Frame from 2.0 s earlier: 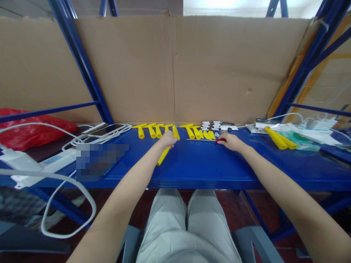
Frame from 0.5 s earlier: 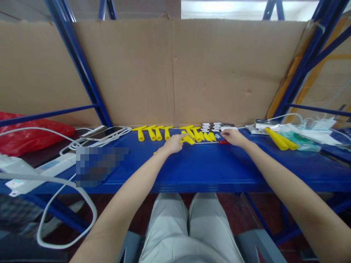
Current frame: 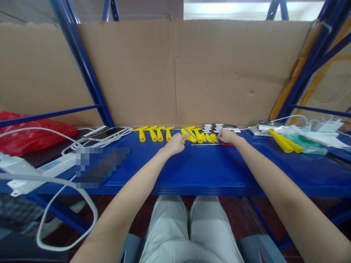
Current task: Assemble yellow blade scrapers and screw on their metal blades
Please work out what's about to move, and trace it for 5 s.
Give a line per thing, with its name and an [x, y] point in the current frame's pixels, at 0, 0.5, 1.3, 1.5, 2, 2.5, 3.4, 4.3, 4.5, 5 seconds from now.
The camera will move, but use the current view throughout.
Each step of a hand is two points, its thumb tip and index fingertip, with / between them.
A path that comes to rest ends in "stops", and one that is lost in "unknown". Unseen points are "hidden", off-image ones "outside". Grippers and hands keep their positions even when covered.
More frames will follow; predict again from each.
left hand: [183, 142]/[188, 134] [185, 143]/[191, 137] [188, 144]/[196, 138] [188, 144]/[196, 138] [189, 144]/[196, 139] [189, 144]/[196, 139] [188, 142]/[193, 135] [186, 144]/[197, 138] [188, 140]/[195, 129] [190, 137]/[188, 124]
right hand: [220, 138]/[216, 139] [220, 138]/[218, 140] [214, 134]/[212, 137] [203, 137]/[202, 138] [199, 140]/[199, 143] [199, 140]/[198, 143] [199, 140]/[198, 139] [203, 136]/[201, 137] [215, 132]/[213, 133] [226, 138]/[223, 139]

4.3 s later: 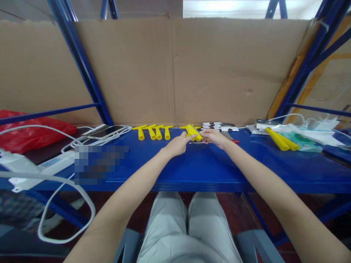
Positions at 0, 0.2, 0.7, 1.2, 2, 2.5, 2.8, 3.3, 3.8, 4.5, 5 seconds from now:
left hand: [184, 143]/[195, 136] [186, 138]/[193, 127] [188, 135]/[186, 123] [190, 138]/[189, 125] [192, 141]/[192, 128] [193, 141]/[193, 128] [194, 141]/[195, 128] [194, 141]/[195, 128] [193, 139]/[194, 125] [195, 142]/[196, 127] [195, 140]/[196, 127]
right hand: [201, 134]/[199, 135] [213, 130]/[211, 131] [224, 137]/[221, 137] [221, 138]/[222, 139] [224, 140]/[224, 141] [213, 131]/[213, 131] [204, 126]/[206, 127] [199, 129]/[203, 129] [212, 130]/[212, 130] [222, 136]/[219, 137] [220, 134]/[218, 135]

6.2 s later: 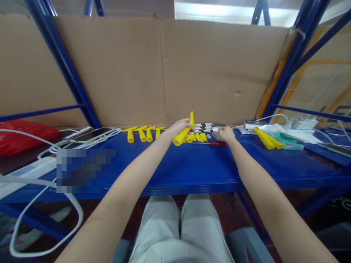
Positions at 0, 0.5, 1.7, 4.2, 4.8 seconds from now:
yellow scraper: [185, 131] [173, 141] [184, 141] stops
black and white packaging card: [220, 128] [220, 128] [220, 128] [236, 111] [221, 115]
left hand: [191, 127]/[193, 120] [174, 142]/[181, 134] [191, 130]/[187, 126] [179, 142]/[180, 146] [186, 142]/[184, 147]
right hand: [219, 128]/[216, 132] [213, 132]/[212, 133] [215, 134]/[214, 135] [232, 118]/[232, 118] [229, 121]/[229, 119]

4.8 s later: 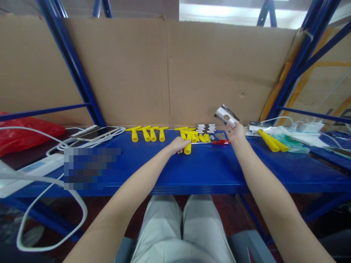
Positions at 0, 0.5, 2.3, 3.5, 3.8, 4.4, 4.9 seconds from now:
yellow scraper: [188, 143] [181, 131] [180, 132] [196, 142] [198, 142] [195, 146] [195, 145]
black and white packaging card: [227, 116] [208, 117] [183, 130] [187, 127] [189, 127] [183, 133] [182, 131]
left hand: [190, 142]/[188, 147] [182, 129]/[183, 131] [176, 122]/[178, 123] [174, 123]/[182, 124] [177, 119]/[182, 122] [178, 133]/[174, 126] [177, 132]/[171, 123]
right hand: [234, 122]/[233, 121] [216, 119]/[216, 120] [192, 132]/[191, 133] [196, 128]/[195, 129] [198, 127]/[197, 129] [188, 140]/[195, 130] [191, 144]/[184, 137]

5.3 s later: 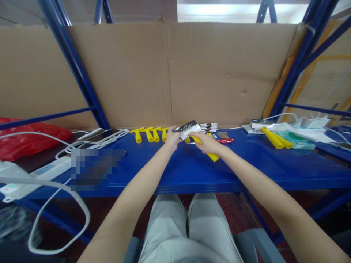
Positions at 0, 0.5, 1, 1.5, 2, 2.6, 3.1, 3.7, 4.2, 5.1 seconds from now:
yellow scraper: [201, 143] [221, 133] [260, 139] [261, 140] [262, 141] [268, 143] stops
black and white packaging card: [187, 129] [209, 120] [248, 131] [248, 133] [249, 134] [249, 134] [250, 134] stops
yellow scraper: [186, 134] [186, 134] [186, 134] [186, 134] [186, 134] [186, 134] [186, 134] [186, 134] [186, 134] [178, 140]
left hand: [182, 133]/[177, 125] [183, 131]/[178, 127] [185, 134]/[182, 129] [187, 135]/[184, 130] [188, 136]/[185, 130] [189, 137]/[186, 131] [189, 137]/[187, 131] [191, 143]/[194, 144] [181, 140]/[182, 135] [177, 143]/[175, 140]
right hand: [197, 142]/[187, 135] [213, 133]/[206, 127] [256, 136]/[249, 136] [253, 140]/[251, 133] [254, 140]/[250, 137] [256, 135]/[254, 134] [259, 139]/[256, 137] [238, 122]/[236, 123] [220, 132]/[217, 131] [218, 133]/[215, 133]

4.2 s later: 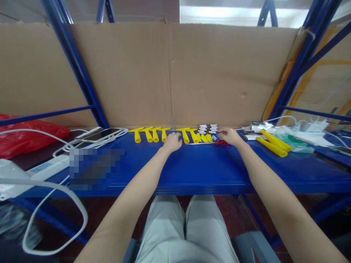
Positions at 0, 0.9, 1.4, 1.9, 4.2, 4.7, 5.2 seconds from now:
yellow scraper: [185, 135] [177, 141] [174, 145] [178, 141] [175, 147] stops
red-handled screwdriver: [215, 143] [215, 143] [215, 143] [215, 143] [228, 145] stops
left hand: [181, 140]/[182, 136] [177, 144]/[175, 141] [178, 145]/[175, 137] [181, 143]/[181, 137] [180, 148]/[184, 142] stops
right hand: [220, 134]/[217, 132] [218, 135]/[215, 135] [219, 135]/[215, 135] [219, 137]/[217, 138] [230, 138]/[229, 139] unknown

